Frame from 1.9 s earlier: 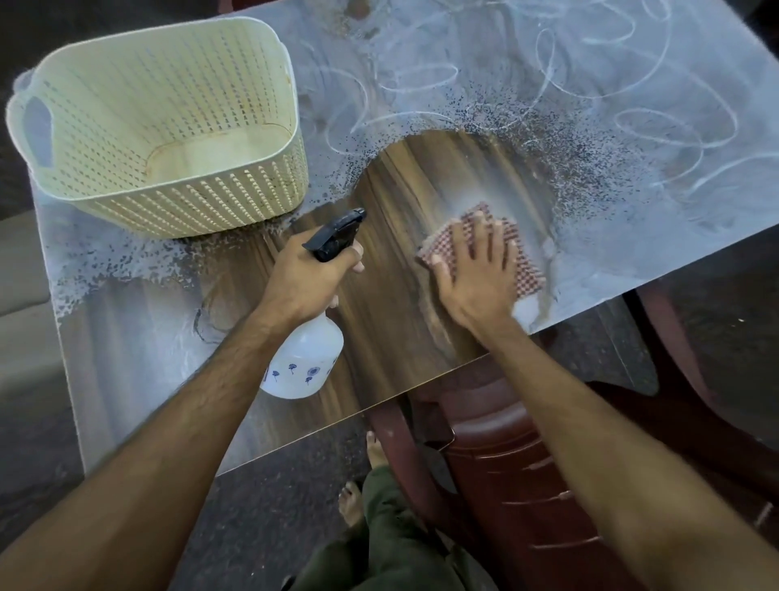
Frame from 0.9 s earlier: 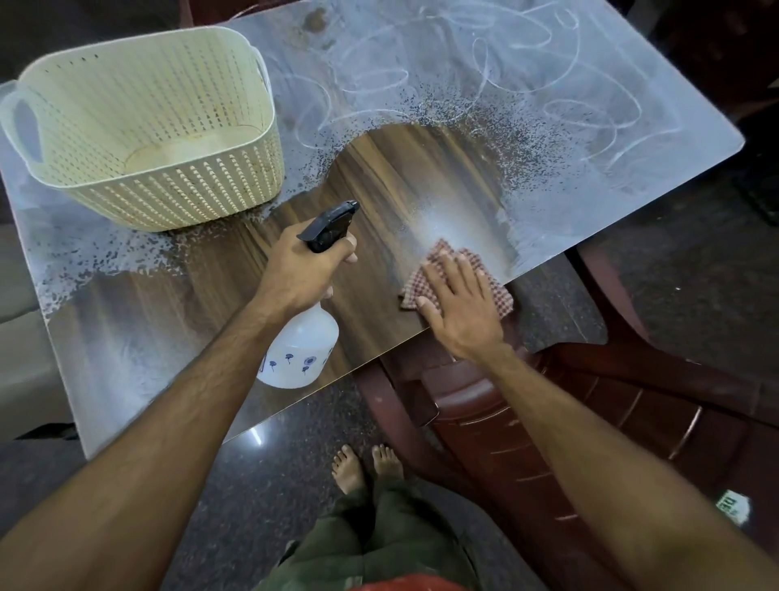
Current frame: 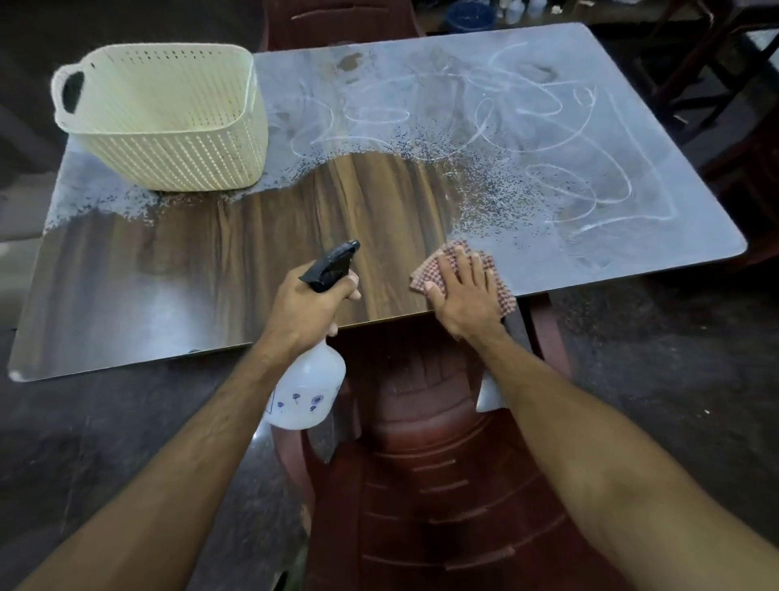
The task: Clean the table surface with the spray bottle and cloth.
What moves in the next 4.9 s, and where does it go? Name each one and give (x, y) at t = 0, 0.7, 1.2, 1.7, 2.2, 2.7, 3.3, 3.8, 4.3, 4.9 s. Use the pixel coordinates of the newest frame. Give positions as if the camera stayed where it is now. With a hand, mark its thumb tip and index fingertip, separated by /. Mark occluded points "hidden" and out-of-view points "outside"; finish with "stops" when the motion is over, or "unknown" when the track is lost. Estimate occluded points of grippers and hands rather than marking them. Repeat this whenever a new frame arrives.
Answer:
white spray bottle with black nozzle: (314, 355) (331, 337) (380, 319) (453, 332) (475, 320) (495, 278) (548, 266) (538, 263) (531, 276) (525, 285)
red and white checkered cloth: (463, 280) (500, 269) (479, 259) (490, 246) (553, 229) (569, 236) (583, 182) (581, 219) (546, 254) (552, 247)
left hand: (351, 276)/(354, 280) (365, 265)/(368, 271) (397, 242)/(399, 247) (454, 257)/(453, 259) (481, 243)/(483, 254) (511, 200)/(509, 211) (543, 197)/(544, 200) (524, 194)/(525, 193) (520, 201)/(505, 197) (516, 208)/(517, 210)
right hand: (431, 284)/(443, 253) (471, 274)/(480, 242) (455, 281)/(447, 251) (471, 269)/(459, 240) (529, 243)/(523, 216) (546, 247)/(538, 222) (561, 190)/(556, 165) (571, 244)/(548, 218) (547, 284)/(517, 264) (544, 275)/(520, 250)

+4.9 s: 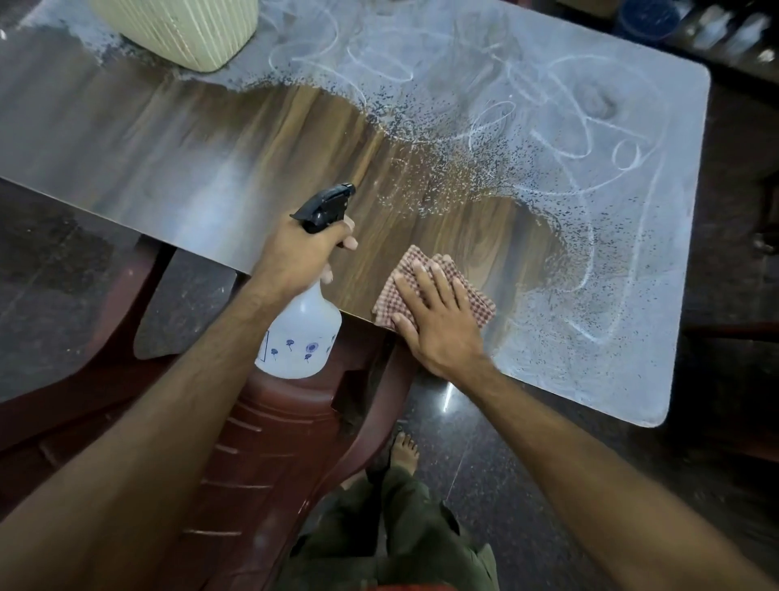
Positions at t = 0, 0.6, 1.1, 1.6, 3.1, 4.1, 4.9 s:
white spray bottle with black nozzle: (307, 305) (315, 276) (352, 224) (378, 215) (403, 305) (413, 380) (437, 391)
red and white checkered cloth: (432, 294) (411, 248) (489, 191) (457, 194) (566, 231) (505, 318) (585, 344)
left hand: (349, 221)/(353, 224) (354, 200)/(359, 203) (379, 151)/(382, 154) (400, 143)/(402, 138) (433, 227)/(433, 231) (455, 295)/(455, 296) (487, 314)/(487, 318)
right hand: (399, 316)/(403, 278) (377, 272)/(378, 237) (461, 211)/(460, 182) (431, 219)/(428, 188) (534, 238)/(542, 208) (472, 341)/(473, 301) (549, 353)/(555, 315)

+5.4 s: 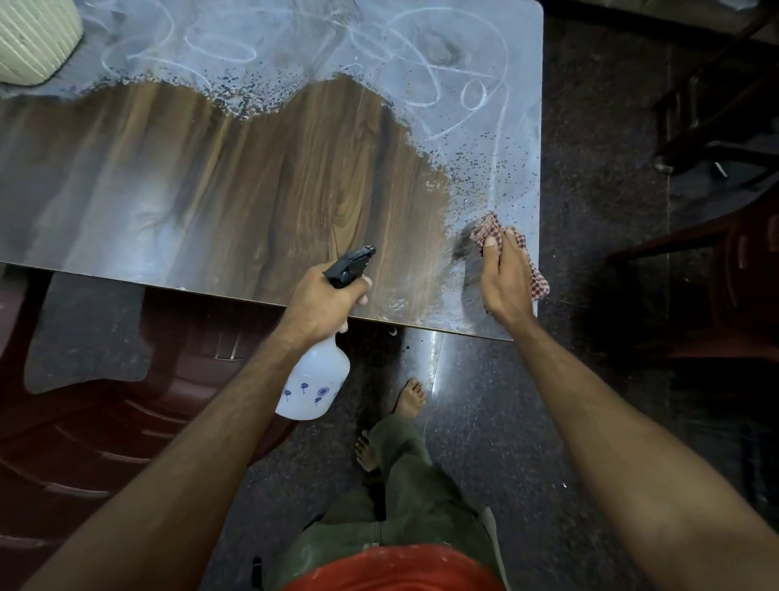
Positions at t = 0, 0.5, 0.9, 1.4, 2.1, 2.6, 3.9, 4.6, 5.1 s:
white spray bottle with black nozzle: (321, 352) (351, 264) (367, 245) (367, 264) (340, 360) (350, 397) (319, 339) (324, 310) (339, 293)
red and white checkered cloth: (509, 256) (508, 271) (508, 270) (501, 280) (526, 260) (570, 247) (410, 294) (473, 289) (460, 253)
left hand: (364, 278)/(366, 286) (387, 190)/(387, 204) (410, 174)/(412, 185) (419, 196)/(422, 201) (396, 288)/(392, 292) (416, 326)/(412, 326) (361, 256)/(362, 259) (368, 229)/(368, 234) (383, 212)/(381, 216)
right hand: (491, 244)/(501, 230) (486, 268)/(492, 247) (484, 270)/(487, 253) (471, 287)/(489, 264) (541, 246)/(522, 243) (586, 225)/(559, 232) (383, 313)/(383, 278) (440, 300)/(448, 265) (422, 265)/(436, 229)

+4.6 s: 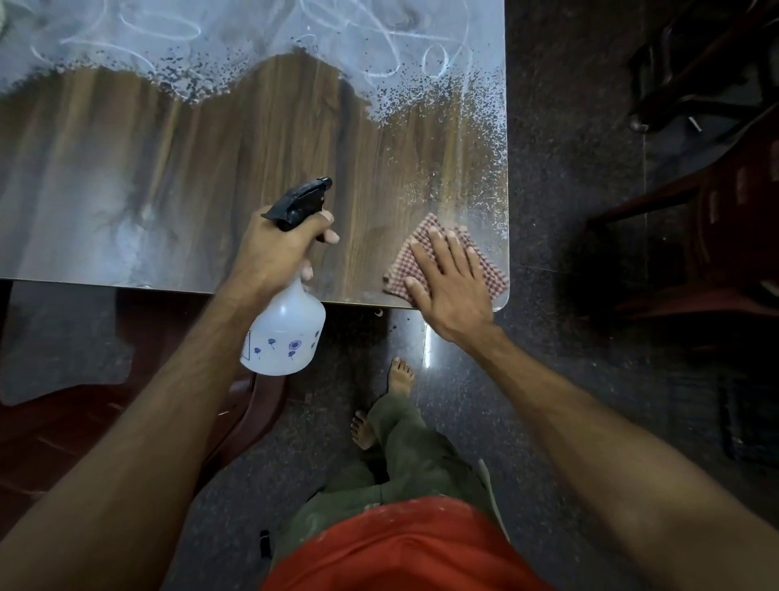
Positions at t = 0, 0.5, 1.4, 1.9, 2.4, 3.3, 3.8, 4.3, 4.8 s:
white spray bottle with black nozzle: (290, 299) (304, 280) (365, 169) (369, 168) (361, 169) (351, 159) (357, 169) (374, 161) (393, 129)
red and white checkered cloth: (444, 264) (429, 229) (475, 160) (464, 149) (428, 126) (437, 95) (431, 134) (442, 134) (459, 144)
left hand: (327, 212)/(328, 217) (341, 193)/(341, 197) (387, 81)/(385, 88) (381, 81)/(371, 84) (364, 83)/(355, 86) (348, 77)/(349, 85) (354, 85)/(352, 91) (380, 76)/(383, 86) (427, 50)/(420, 77)
right hand: (412, 278)/(419, 242) (392, 244)/(404, 206) (449, 184)/(442, 150) (439, 178)/(429, 147) (402, 154)/(394, 119) (412, 114)/(406, 84) (414, 164)/(399, 135) (420, 162)/(413, 127) (430, 166)/(426, 135)

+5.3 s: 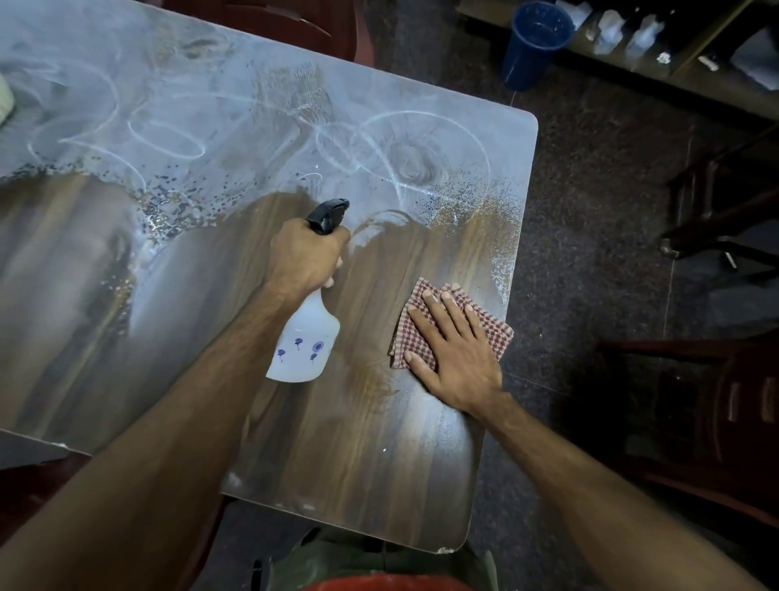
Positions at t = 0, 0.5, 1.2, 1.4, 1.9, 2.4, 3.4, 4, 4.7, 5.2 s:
white spray bottle with black nozzle: (309, 312) (292, 309) (307, 333) (316, 329) (343, 306) (374, 296) (408, 281) (426, 261) (425, 207) (412, 212)
red and white checkered cloth: (449, 328) (447, 327) (356, 226) (384, 252) (388, 231) (462, 194) (489, 226) (491, 210) stops
left hand: (342, 228)/(344, 252) (322, 217)/(322, 232) (305, 236)/(293, 228) (311, 234)/(294, 228) (340, 216)/(329, 214) (376, 207)/(362, 206) (422, 191)/(414, 183) (467, 170)/(456, 182) (444, 120)/(442, 139) (426, 125)/(417, 132)
right hand: (409, 351)/(416, 307) (409, 351)/(415, 307) (330, 257)/(318, 220) (364, 290)/(345, 255) (365, 265)/(353, 228) (430, 208)/(433, 176) (464, 252)/(456, 216) (464, 226)/(463, 193) stops

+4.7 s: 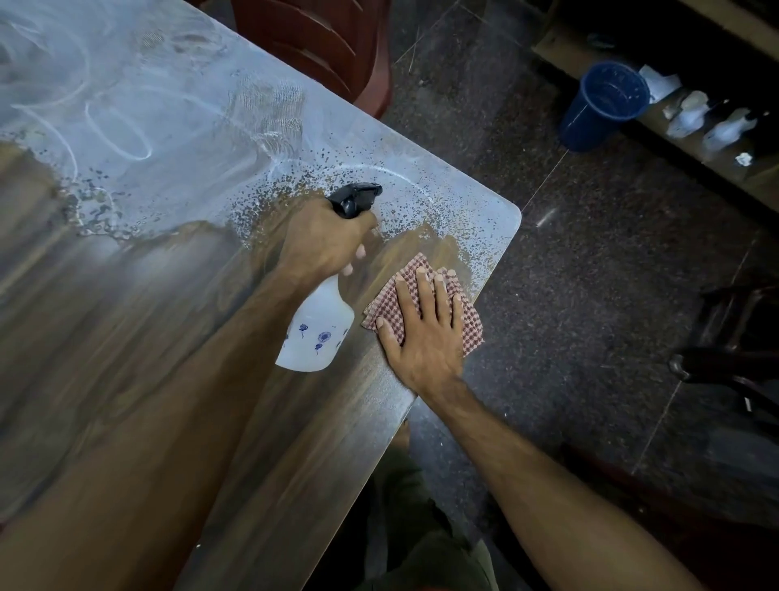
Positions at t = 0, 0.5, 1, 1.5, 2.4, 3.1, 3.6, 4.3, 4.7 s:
white spray bottle with black nozzle: (323, 299) (306, 300) (331, 332) (323, 331) (294, 292) (294, 276) (291, 271) (264, 276) (239, 283)
red and white checkered cloth: (424, 307) (423, 305) (423, 308) (423, 309) (456, 268) (478, 217) (436, 243) (417, 217) (348, 179)
left hand: (370, 210)/(369, 228) (348, 210)/(343, 211) (390, 252)/(378, 263) (374, 243)/(361, 254) (322, 197)/(313, 197) (313, 188)/(306, 186) (305, 183)/(298, 193) (269, 178)/(261, 185) (239, 190)/(234, 201)
right hand: (385, 318)/(405, 279) (384, 318)/(405, 281) (383, 319)/(404, 280) (383, 320)/(404, 280) (421, 273)/(444, 237) (443, 224)/(464, 189) (402, 268)/(406, 225) (383, 240)/(387, 198) (306, 201)/(314, 159)

